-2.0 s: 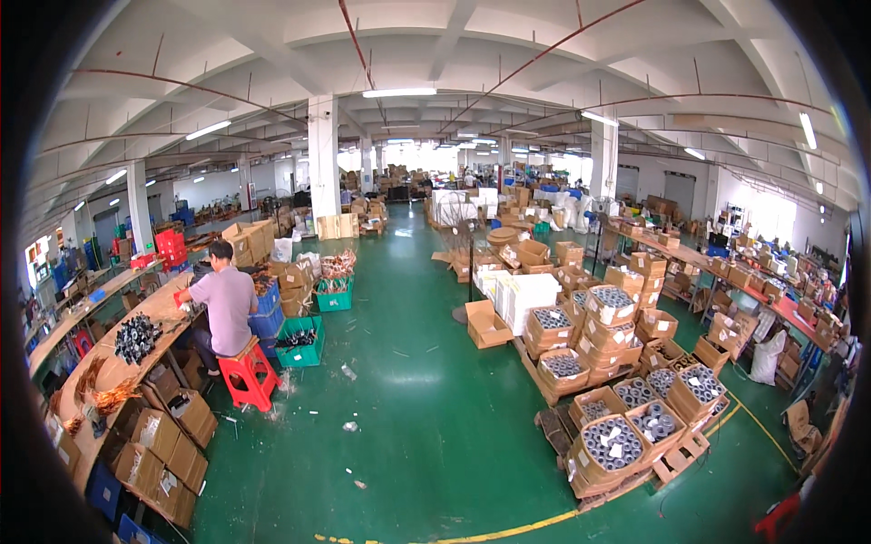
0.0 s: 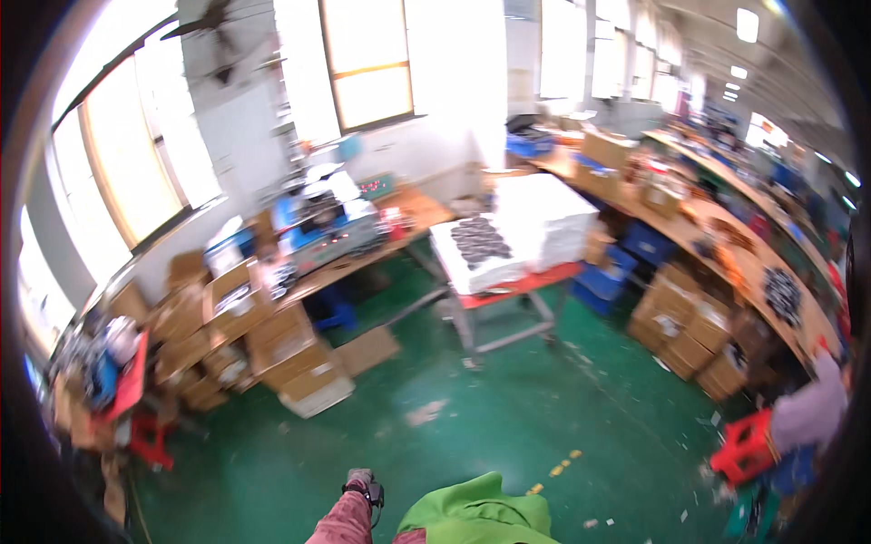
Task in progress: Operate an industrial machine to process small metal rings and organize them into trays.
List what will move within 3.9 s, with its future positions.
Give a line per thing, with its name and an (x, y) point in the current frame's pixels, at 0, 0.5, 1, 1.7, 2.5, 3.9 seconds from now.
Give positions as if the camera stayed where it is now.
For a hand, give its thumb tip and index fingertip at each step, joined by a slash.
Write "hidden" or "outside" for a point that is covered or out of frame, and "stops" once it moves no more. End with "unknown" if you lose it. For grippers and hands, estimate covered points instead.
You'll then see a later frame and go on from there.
left hand: (377, 483)/(374, 481) outside (330, 462)/(334, 463) (342, 463)/(342, 469) (306, 363)/(307, 363) (426, 462)/(429, 465)
right hand: outside (521, 446)/(521, 449) (521, 407)/(521, 412) (481, 365)/(484, 369) (428, 338)/(429, 343) (570, 380)/(572, 381)

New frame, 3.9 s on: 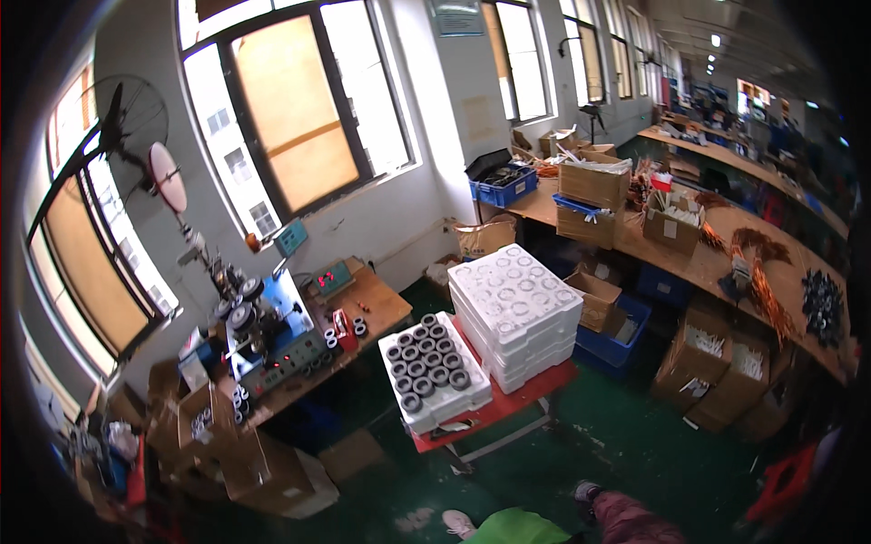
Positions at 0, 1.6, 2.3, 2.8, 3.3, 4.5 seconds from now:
left hand: outside outside outside outside (304, 508)/(306, 510) (271, 452)/(276, 454)
right hand: (573, 500)/(576, 497) (524, 455)/(518, 450) (417, 421)/(400, 400) (428, 416)/(417, 394) (422, 389)/(419, 367) (374, 408)/(384, 412)

